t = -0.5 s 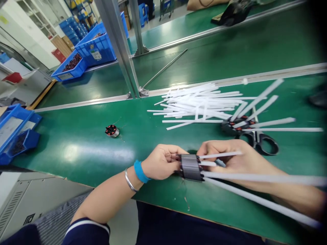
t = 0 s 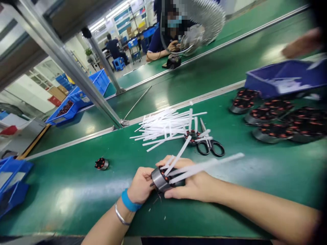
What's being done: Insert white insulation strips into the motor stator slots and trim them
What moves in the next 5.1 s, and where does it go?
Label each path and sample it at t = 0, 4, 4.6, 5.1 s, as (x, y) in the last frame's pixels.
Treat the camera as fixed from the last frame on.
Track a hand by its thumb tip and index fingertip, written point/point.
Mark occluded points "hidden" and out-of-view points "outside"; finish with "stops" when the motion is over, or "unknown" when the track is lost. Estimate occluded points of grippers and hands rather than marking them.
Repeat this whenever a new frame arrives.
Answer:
small motor stator: (160, 180) (175, 157) stops
black-handled scissors: (207, 140) (217, 171) (219, 161) (199, 145)
bunch of white strip offcuts: hidden (190, 129) (177, 128) (180, 128)
left hand: (169, 187)/(165, 186) (196, 138)/(183, 146) (184, 130)/(171, 139) (179, 135)/(174, 134)
right hand: (165, 199)/(156, 171) (224, 183)/(240, 183) (225, 170)/(240, 167) (207, 154)/(211, 140)

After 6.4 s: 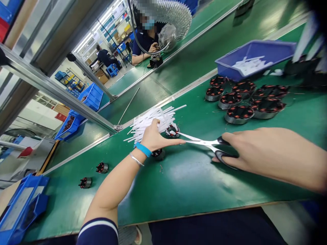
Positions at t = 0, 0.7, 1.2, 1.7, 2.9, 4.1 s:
small motor stator: (158, 154) (158, 154) (158, 154) (158, 154) hidden (163, 147)
black-handled scissors: (212, 144) (192, 139) (207, 148) (194, 133) (214, 128) (226, 124)
left hand: (181, 140)/(165, 128) (173, 125)/(165, 129) (163, 124)/(155, 128) (179, 122)/(169, 125) (172, 137)/(175, 134) (170, 157)/(159, 134)
right hand: (221, 153)/(234, 151) (203, 143)/(207, 148) (217, 158)/(232, 158) (199, 140)/(211, 137) (214, 135)/(231, 134) (221, 133)/(238, 137)

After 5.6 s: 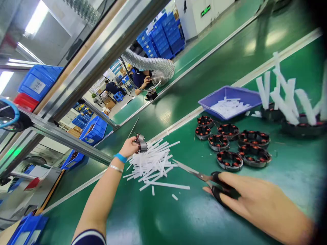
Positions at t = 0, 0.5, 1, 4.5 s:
small motor stator: (143, 146) (148, 127) (154, 106) (154, 106)
small motor stator: (139, 139) (150, 125) (163, 107) (163, 107)
black-handled scissors: (205, 179) (276, 186) outside (227, 197)

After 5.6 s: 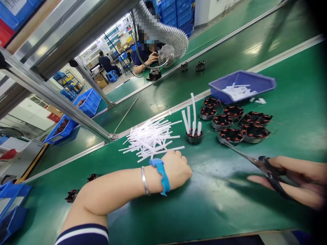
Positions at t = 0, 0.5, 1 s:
left hand: (181, 172)/(180, 172) (193, 147)/(176, 132) (205, 151)/(190, 145)

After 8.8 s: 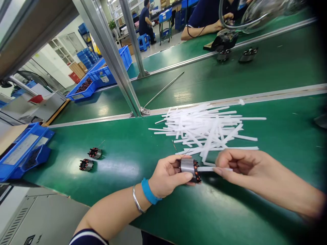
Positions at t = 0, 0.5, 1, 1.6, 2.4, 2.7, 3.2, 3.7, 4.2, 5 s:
small motor stator: (190, 170) (201, 176) (201, 183) (202, 183) (199, 191) (183, 169) (177, 164) (170, 158) (174, 170) (181, 172)
short white insulation strip: (214, 169) (188, 171) (185, 174) (183, 173) (197, 170) (203, 168) (194, 161) (187, 159) (193, 177) (196, 185)
left hand: (196, 179)/(194, 160) (197, 183)/(196, 159) (191, 184)/(198, 173) (195, 180)/(194, 175) (196, 190)/(200, 181) (185, 171)/(174, 139) (177, 162)/(181, 155) (181, 163)/(176, 141) (188, 174)/(189, 161) (191, 176)/(188, 168)

